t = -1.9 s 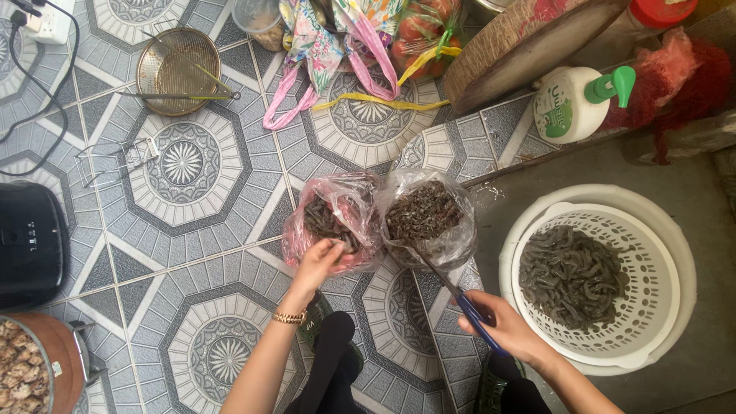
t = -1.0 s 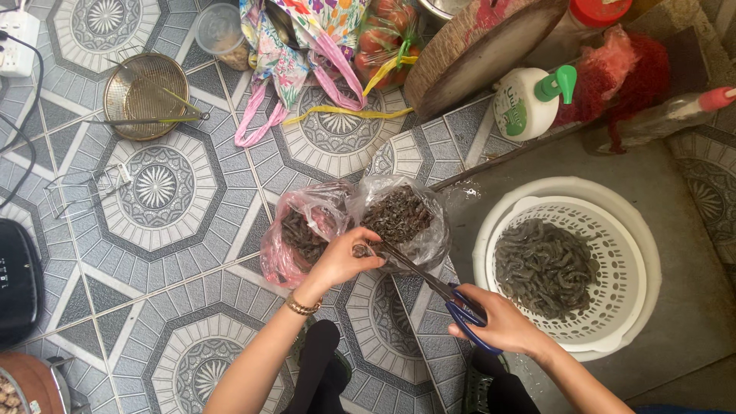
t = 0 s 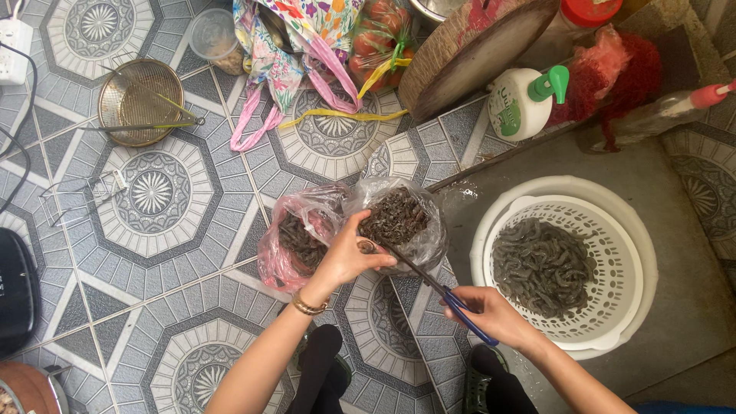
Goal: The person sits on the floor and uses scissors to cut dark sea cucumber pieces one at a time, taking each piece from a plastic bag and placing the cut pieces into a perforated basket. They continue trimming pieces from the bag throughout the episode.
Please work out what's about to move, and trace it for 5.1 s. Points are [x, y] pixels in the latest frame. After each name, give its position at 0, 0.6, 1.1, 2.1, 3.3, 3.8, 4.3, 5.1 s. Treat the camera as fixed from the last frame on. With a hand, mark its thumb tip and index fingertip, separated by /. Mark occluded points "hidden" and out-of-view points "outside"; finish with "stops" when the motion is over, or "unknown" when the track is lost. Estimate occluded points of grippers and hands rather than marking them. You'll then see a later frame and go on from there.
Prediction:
blue-handled scissors: [440, 290] [456, 279] [453, 287] [455, 294] [434, 276] [425, 292] [436, 284] [430, 292]
small dark seafood piece: [367, 245] [349, 266] [367, 259] [441, 251] hidden hidden hidden hidden
small dark seafood piece: hidden hidden hidden hidden [303, 246] [369, 243] hidden hidden
left hand: [391, 261]/[370, 215] [363, 267]/[364, 261] [378, 264]/[376, 253] [433, 239]/[443, 241] [303, 254]/[303, 241] [361, 246]/[365, 240] [319, 249]/[329, 240] [299, 252]/[304, 252]
right hand: [444, 314]/[446, 315] [459, 299]/[456, 300] [453, 315]/[451, 302] [449, 302]/[451, 311] [440, 307]/[439, 301] [425, 329]/[429, 298] [438, 308]/[436, 305] [432, 318]/[432, 309]

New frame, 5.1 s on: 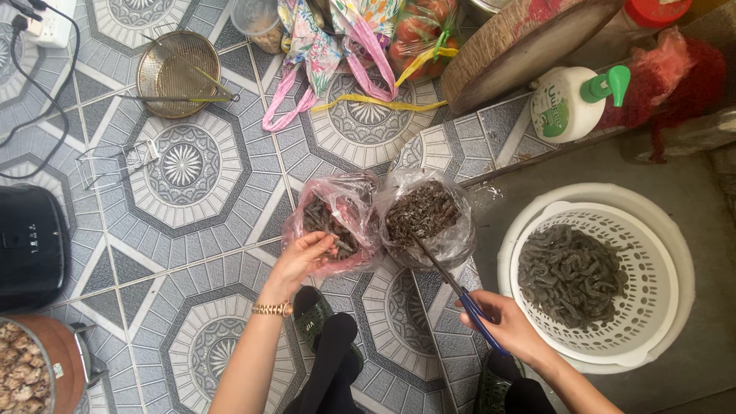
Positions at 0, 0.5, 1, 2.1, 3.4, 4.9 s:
blue-handled scissors: [459, 292] [457, 293] [475, 301] [445, 309] [458, 285] [470, 292]
small dark seafood piece: [332, 244] [402, 239] [547, 250] hidden hidden hidden
left hand: [329, 240]/[333, 240] [396, 242]/[395, 239] [492, 259]/[500, 225] [353, 250]/[356, 237] [331, 237]/[330, 227] [416, 239]/[418, 238]
right hand: [460, 319]/[459, 310] [454, 325]/[457, 310] [469, 309]/[469, 315] [453, 351]/[449, 319] [459, 308]/[455, 306] [464, 336]/[478, 300]

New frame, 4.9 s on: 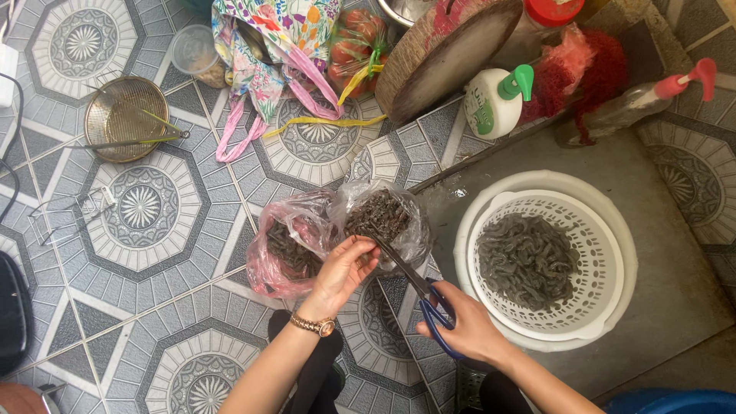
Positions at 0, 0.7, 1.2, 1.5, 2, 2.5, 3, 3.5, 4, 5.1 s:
blue-handled scissors: [421, 286] [396, 274] [396, 273] [401, 276] [400, 279] [404, 284] [409, 281] [422, 313] [436, 276] [409, 265]
pink plastic bag of dark seafood: [292, 245] [292, 245] [292, 245] [292, 245] [292, 245] [292, 245] [292, 245] [292, 245] [302, 263] [272, 267]
small dark seafood piece: [370, 240] [367, 247] [365, 244] [362, 245] [358, 244] [359, 245] [364, 246] [501, 260] hidden hidden
left hand: [366, 244]/[369, 243] [361, 250]/[365, 246] [360, 248]/[363, 244] [356, 248]/[359, 242] [355, 248]/[358, 244] [357, 249]/[359, 247] [356, 249]/[358, 246] [515, 276]/[506, 243] [299, 252]/[300, 242] [240, 295]/[233, 274]
right hand: [418, 329]/[431, 293] [383, 319]/[412, 269] [389, 316]/[413, 277] [396, 319]/[418, 282] [396, 314]/[418, 290] [404, 327]/[419, 289] [415, 310]/[418, 302] [421, 304]/[420, 282] [441, 297]/[446, 281] [421, 290]/[418, 284]

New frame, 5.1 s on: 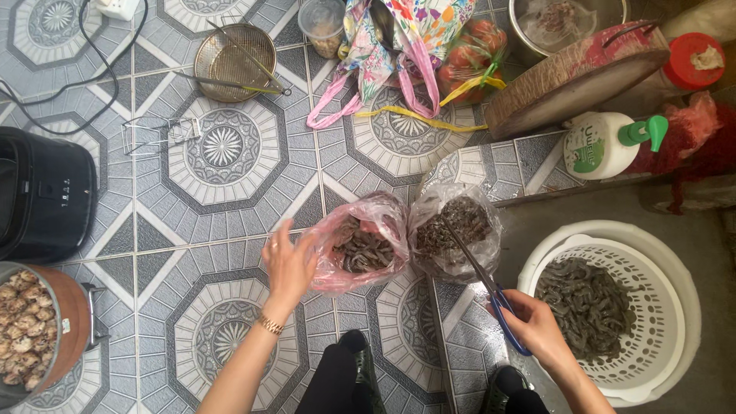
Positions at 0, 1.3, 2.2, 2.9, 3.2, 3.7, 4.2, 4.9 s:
blue-handled scissors: [486, 281] [492, 292] [494, 311] [495, 303] [499, 290] [498, 294] [500, 298] [496, 292]
pink plastic bag of dark seafood: [354, 243] [375, 237] stops
small dark seafood piece: hidden [356, 231] [447, 241] [446, 239] [440, 246] [440, 245] [444, 246] hidden
left hand: [312, 260]/[314, 238] [351, 233]/[351, 227] [442, 246]/[441, 239] [443, 246]/[444, 240] [441, 257]/[443, 249] [444, 254]/[445, 246] [448, 254]/[448, 248] [347, 209]/[352, 218]
right hand: [496, 307]/[490, 302] [503, 318]/[495, 311] [492, 340]/[485, 322] [490, 323]/[492, 321] [497, 332]/[518, 285] [497, 333]/[515, 296] [497, 337]/[514, 303] [498, 320]/[503, 316]

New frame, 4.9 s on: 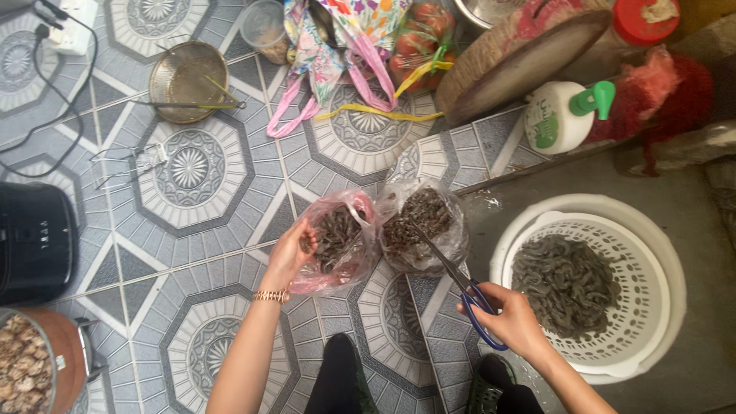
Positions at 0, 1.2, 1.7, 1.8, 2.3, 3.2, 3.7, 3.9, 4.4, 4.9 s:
small dark seafood piece: hidden [407, 242] [411, 242] [410, 243] [392, 248] [474, 248] hidden hidden hidden hidden
left hand: [306, 216]/[313, 224] [401, 248]/[405, 245] [400, 249]/[404, 242] [402, 253]/[404, 244] [396, 258]/[399, 247] [469, 254]/[468, 240] [325, 235]/[326, 233] [312, 255]/[315, 241] [299, 257]/[273, 246] [322, 257]/[325, 235]
right hand: [463, 310]/[470, 304] [451, 320]/[445, 306] [458, 314]/[458, 312] [462, 318]/[463, 300] [448, 334]/[465, 282] [461, 306]/[463, 302] [466, 299]/[465, 301] [459, 297]/[459, 298] [458, 304]/[460, 302] [462, 298]/[460, 299]

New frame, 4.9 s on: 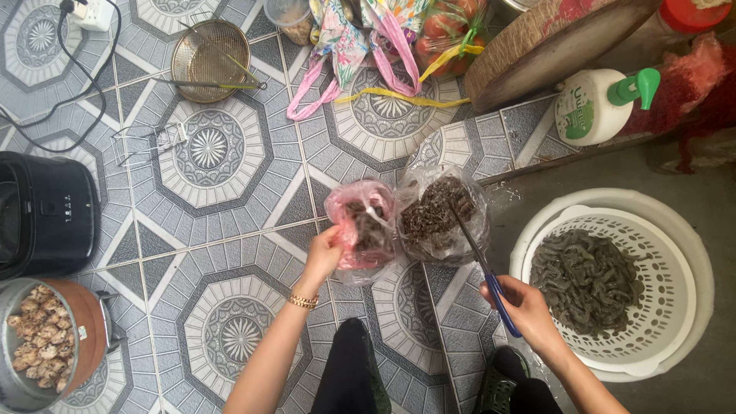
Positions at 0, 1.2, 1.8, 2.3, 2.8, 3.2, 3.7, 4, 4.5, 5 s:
blue-handled scissors: [485, 270] [477, 289] [479, 286] [498, 279] [478, 275] [477, 279] [483, 277] [489, 276] [475, 272] [478, 298]
small dark seafood piece: hidden [352, 231] [431, 226] [435, 225] [421, 233] [422, 231] [433, 234] hidden hidden hidden
left hand: [341, 244]/[346, 223] [350, 240]/[354, 228] [424, 234]/[430, 224] [423, 230]/[427, 222] [422, 242]/[424, 230] [428, 242]/[423, 231] [433, 240]/[428, 226] [354, 216]/[363, 219] [368, 248]/[366, 234] [358, 234]/[364, 229]
right hand: [484, 292]/[481, 292] [478, 323]/[472, 298] [475, 313]/[466, 294] [486, 309]/[490, 286] [475, 325]/[495, 271] [475, 319]/[491, 288] [485, 309]/[495, 291] [487, 299]/[492, 290] [478, 297]/[478, 291] [476, 328]/[475, 310]

